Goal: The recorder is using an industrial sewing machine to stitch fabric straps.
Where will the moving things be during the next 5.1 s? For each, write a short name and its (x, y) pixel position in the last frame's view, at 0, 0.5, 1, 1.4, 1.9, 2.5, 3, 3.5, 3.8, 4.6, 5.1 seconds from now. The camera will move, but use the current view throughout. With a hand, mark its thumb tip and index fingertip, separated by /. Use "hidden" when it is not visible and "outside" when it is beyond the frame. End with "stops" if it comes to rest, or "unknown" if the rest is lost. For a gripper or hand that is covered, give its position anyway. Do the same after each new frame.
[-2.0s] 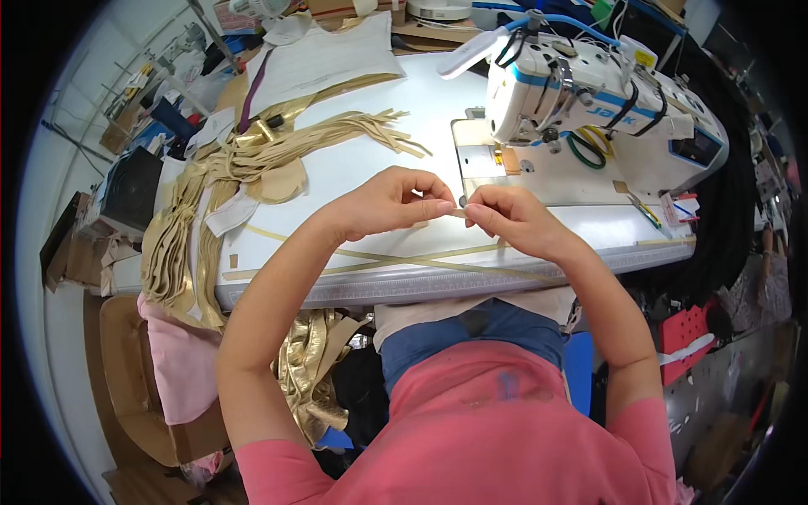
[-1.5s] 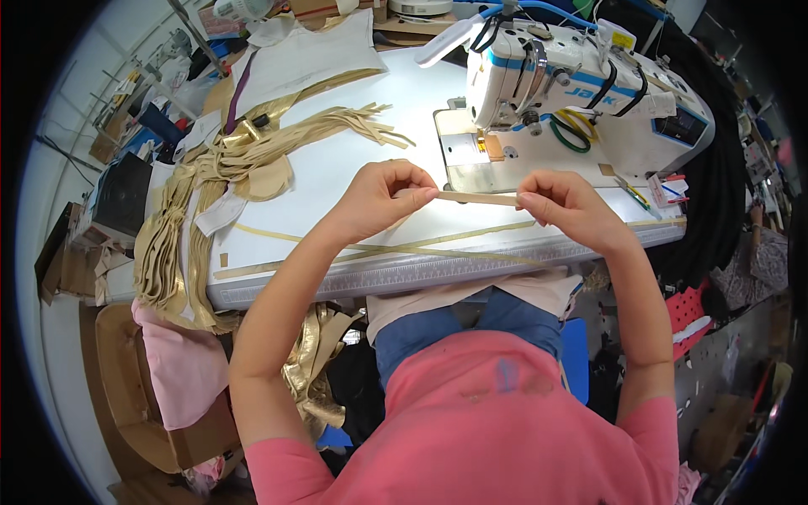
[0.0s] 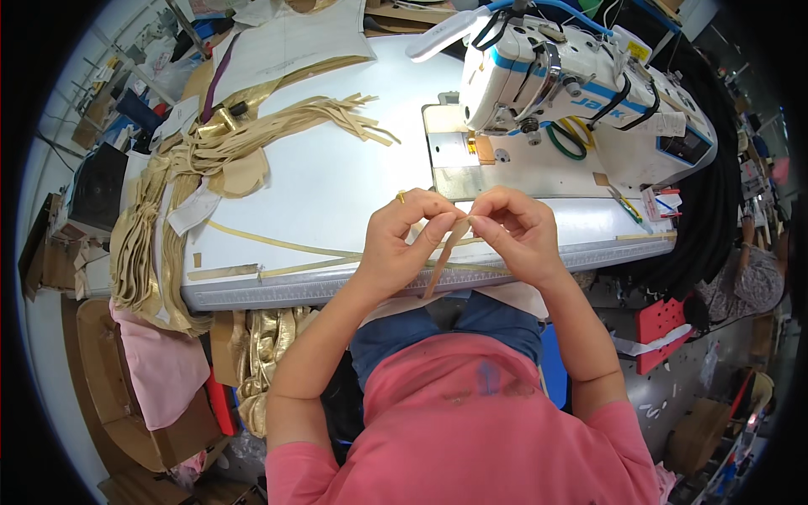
tan fabric strap: (462, 226) (467, 223) (462, 182) (463, 175) (463, 175) (469, 164) (463, 162) (421, 132) stops
left hand: (449, 222)/(452, 219) (465, 225)/(463, 216) (458, 179)/(452, 179) (457, 174)/(450, 172) (448, 182)/(459, 168) (457, 169)/(463, 161) (446, 169)/(455, 159) (445, 168)/(453, 161) stops
right hand: (474, 222)/(475, 217) (476, 221)/(476, 215) (494, 200)/(492, 190) (484, 191)/(472, 177) (481, 188)/(473, 177) (488, 184)/(478, 165) (483, 185)/(477, 159) (507, 182)/(504, 170) (517, 160)/(517, 152) stops

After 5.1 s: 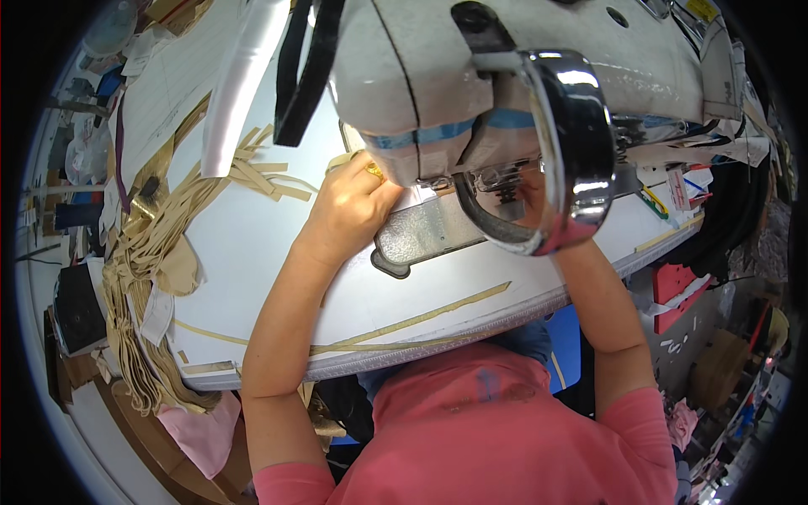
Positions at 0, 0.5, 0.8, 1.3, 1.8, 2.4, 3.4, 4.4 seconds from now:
tan fabric strap: (340, 159) (339, 158) (333, 150) (343, 119) stops
tan fabric strap: hidden hidden hidden hidden hidden (295, 254) (363, 306) (404, 283)
left hand: (393, 192)/(392, 189) (390, 187)/(390, 186) (389, 173)/(385, 169) (182, 186)/(183, 178) (170, 205)/(168, 202) (275, 273)/(277, 265) (343, 281)/(342, 271) (395, 291)/(397, 272)
right hand: (485, 178)/(489, 177) (491, 165)/(493, 164) (491, 166)/(494, 157) (493, 167)/(501, 149) (484, 179)/(484, 173) (285, 284)/(264, 234) (380, 313)/(378, 304) (403, 275)/(417, 269)

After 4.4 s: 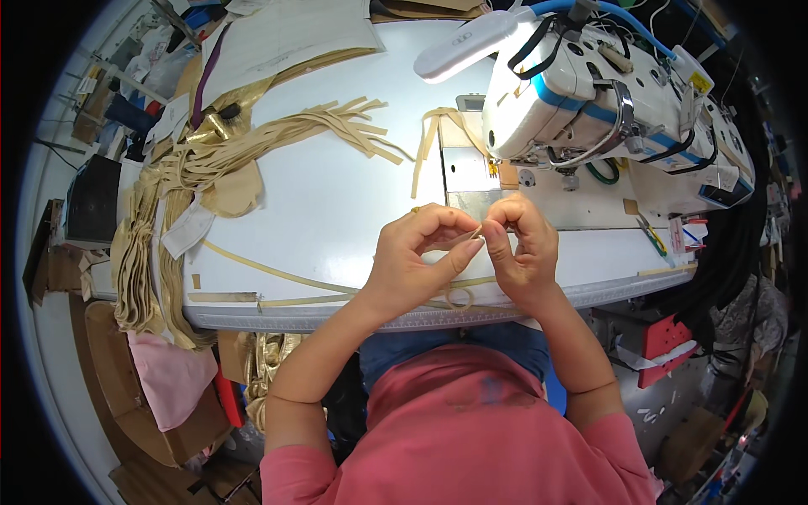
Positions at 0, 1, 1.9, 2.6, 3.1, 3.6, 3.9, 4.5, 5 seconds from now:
tan fabric strap: (477, 234) (483, 200) (487, 201) (484, 199) (484, 200) (487, 184) (483, 184) (477, 183) (411, 131)
left hand: (467, 239)/(471, 227) (477, 199)/(472, 197) (473, 213)/(487, 198) (472, 210)/(482, 197) (473, 209)/(484, 196) (472, 186)/(483, 177) (465, 190)/(477, 179) (459, 192)/(466, 182) (466, 187)/(470, 181)
right hand: (481, 224)/(491, 224) (512, 222)/(498, 204) (502, 217)/(495, 202) (502, 216)/(494, 201) (502, 218)/(494, 200) (507, 206)/(497, 185) (506, 207)/(495, 183) (503, 201)/(494, 180) (531, 197)/(536, 197)

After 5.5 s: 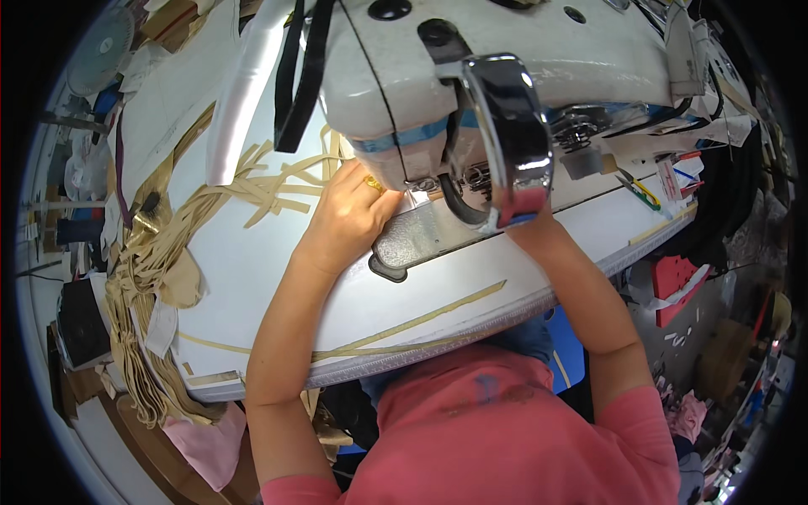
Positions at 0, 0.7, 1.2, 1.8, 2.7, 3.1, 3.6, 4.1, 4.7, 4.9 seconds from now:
tan fabric strap: (331, 131) (331, 131) (331, 131) (331, 131) (316, 177) (338, 153) (347, 158) (363, 121) (319, 139) (291, 179)
tan fabric strap: (313, 160) (316, 160) (315, 156) (313, 159) (364, 157) (382, 140) (375, 151) (363, 175) (324, 169) (324, 169)
left hand: (392, 202)/(390, 195) (392, 203)/(389, 197) (391, 201)/(393, 191) (395, 190)/(395, 183) (362, 107)/(368, 97) (363, 103)/(374, 83) (348, 145)/(349, 139) (326, 204)/(329, 197) (269, 170)/(266, 143) (343, 396)/(347, 379)
right hand: (472, 174)/(480, 174) (475, 177)/(482, 183) (479, 177)/(479, 182) (486, 170)/(491, 178) (449, 88)/(434, 92) (430, 89)/(418, 102) (459, 85)/(441, 86) (435, 32)/(410, 48) (428, 13)/(394, 39) (438, 55)/(407, 72)

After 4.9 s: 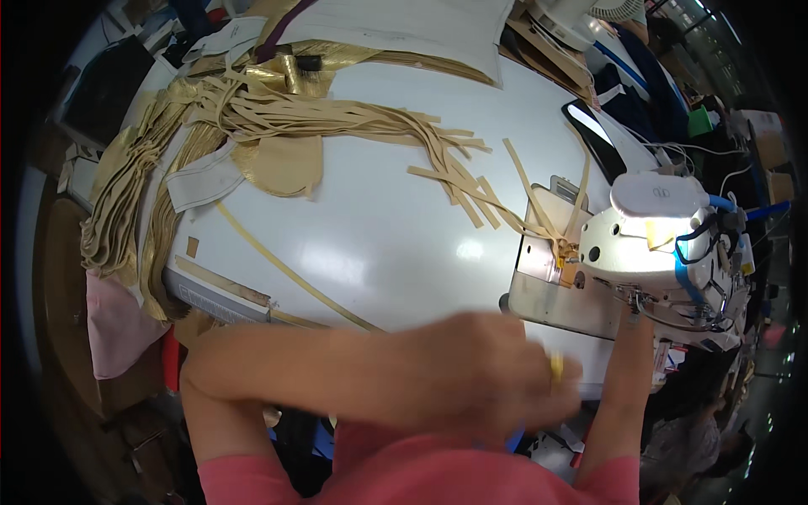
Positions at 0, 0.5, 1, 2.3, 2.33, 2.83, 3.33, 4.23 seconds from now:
tan fabric strap: hidden hidden hidden (458, 252) (461, 258) (488, 283) (499, 301) (492, 306)
left hand: (521, 388)/(561, 371) (376, 302)/(371, 305) (338, 91)/(342, 87) (409, 221)/(412, 223) (413, 225)/(416, 227) (461, 241)/(456, 265) (408, 271)/(430, 261) (483, 304)/(480, 298)
right hand: (625, 203)/(599, 193) (604, 298)/(607, 286) (567, 326)/(564, 318) (476, 279)/(476, 242) (484, 282)/(481, 252) (547, 312)/(540, 305) (558, 339)/(558, 324) (509, 314)/(509, 307)

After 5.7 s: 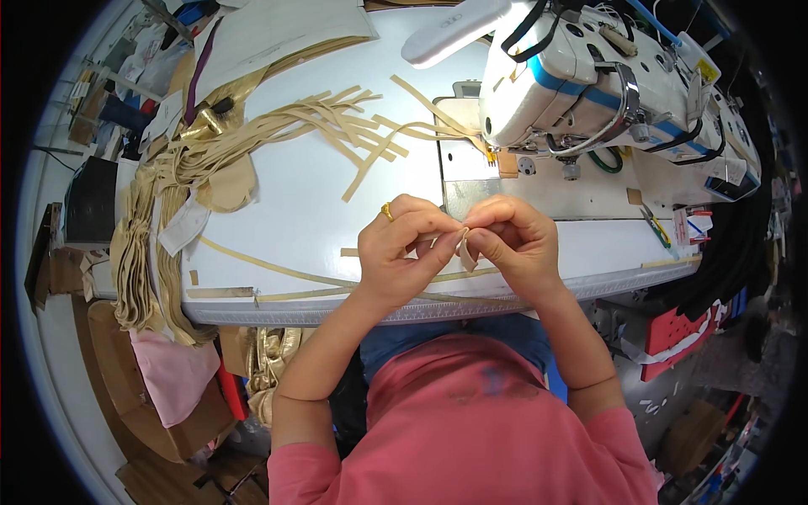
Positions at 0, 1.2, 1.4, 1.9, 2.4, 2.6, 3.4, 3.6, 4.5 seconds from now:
tan fabric strap: (465, 236) (476, 223) (481, 199) (483, 185) (475, 182) (484, 187) (483, 169) stops
left hand: (457, 234)/(451, 226) (464, 219)/(463, 217) (473, 196)/(465, 197) (477, 185)/(467, 186) (437, 164)/(439, 153) (465, 200)/(482, 183) (467, 179)/(477, 168) (464, 181)/(473, 168) (464, 171)/(469, 165)
right hand: (474, 238)/(471, 226) (487, 222)/(488, 220) (507, 208)/(508, 201) (503, 210)/(490, 190) (501, 211)/(490, 189) (501, 210)/(489, 189) (507, 196)/(494, 172) (506, 196)/(494, 169) (537, 181)/(539, 185)

